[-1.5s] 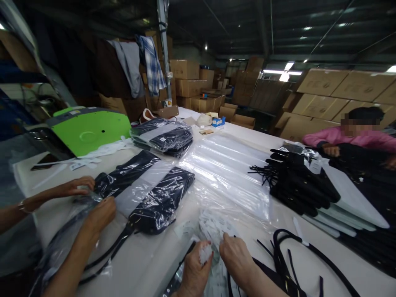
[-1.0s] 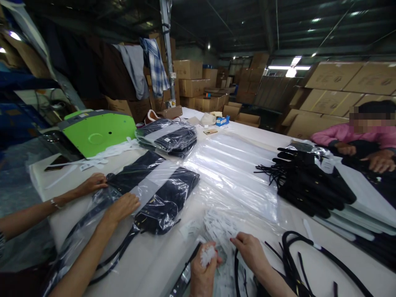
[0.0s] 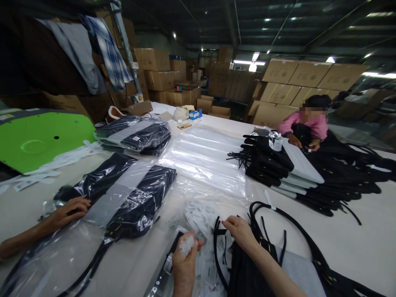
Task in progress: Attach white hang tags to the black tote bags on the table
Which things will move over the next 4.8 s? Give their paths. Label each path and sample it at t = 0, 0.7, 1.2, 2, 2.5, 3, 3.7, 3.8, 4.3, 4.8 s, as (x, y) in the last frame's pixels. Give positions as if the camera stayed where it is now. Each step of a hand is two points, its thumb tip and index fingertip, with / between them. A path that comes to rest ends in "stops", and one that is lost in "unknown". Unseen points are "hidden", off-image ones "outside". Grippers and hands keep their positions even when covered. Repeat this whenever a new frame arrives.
grey translucent hang tag: hidden hidden outside outside outside outside (279, 285) (278, 284) (281, 288) (281, 290)
left hand: (196, 238)/(192, 233) (250, 251)/(258, 245) (257, 250)/(263, 246) (253, 243)/(254, 249) (257, 251)/(260, 258) (266, 268)/(270, 274) (259, 261)/(261, 262) (258, 262)/(260, 264) (262, 261)/(268, 267) (262, 262)/(268, 269)
right hand: (225, 220)/(226, 230) (317, 284)/outside (311, 285)/outside (286, 264)/(280, 269) (299, 279)/(290, 277) (277, 264)/(268, 274) (272, 258)/(269, 262) (273, 259)/(270, 263) stops

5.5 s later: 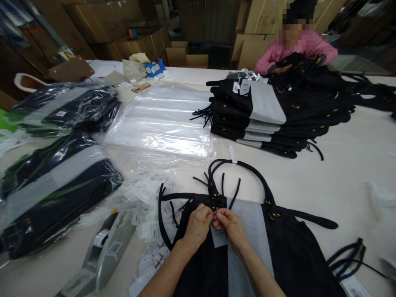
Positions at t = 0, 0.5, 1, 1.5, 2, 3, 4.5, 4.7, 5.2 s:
grey translucent hang tag: (218, 234) (218, 236) (218, 236) (218, 237) (215, 228) hidden (204, 234) stops
white barcode hang tag: hidden hidden hidden hidden hidden hidden outside outside (268, 289)
left hand: (208, 214)/(213, 218) (208, 215)/(212, 221) (207, 215)/(213, 221) (208, 216)/(213, 220) (189, 230)/(196, 219) (211, 233)/(215, 219) (286, 291)/outside (244, 269)/(246, 277) (218, 250)/(224, 253)
right hand: (216, 212)/(215, 215) (213, 212)/(214, 217) (213, 212)/(214, 217) (215, 215)/(212, 217) (221, 245)/(211, 225) (212, 267)/(210, 266) outside outside (220, 258)/(213, 240)

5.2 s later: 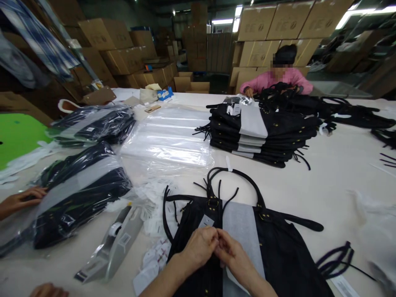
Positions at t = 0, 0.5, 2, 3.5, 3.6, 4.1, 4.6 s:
white barcode hang tag: (255, 275) (231, 252) (219, 249) (205, 230) (205, 228) stops
left hand: (213, 243)/(218, 246) (210, 199)/(211, 196) (210, 203)/(212, 199) (195, 200)/(200, 197) (194, 200)/(198, 198) stops
right hand: (214, 247)/(208, 233) (218, 209)/(218, 216) (214, 205)/(219, 212) (211, 208)/(212, 204) (210, 204)/(208, 199) (204, 200)/(201, 201) (205, 201)/(202, 197)

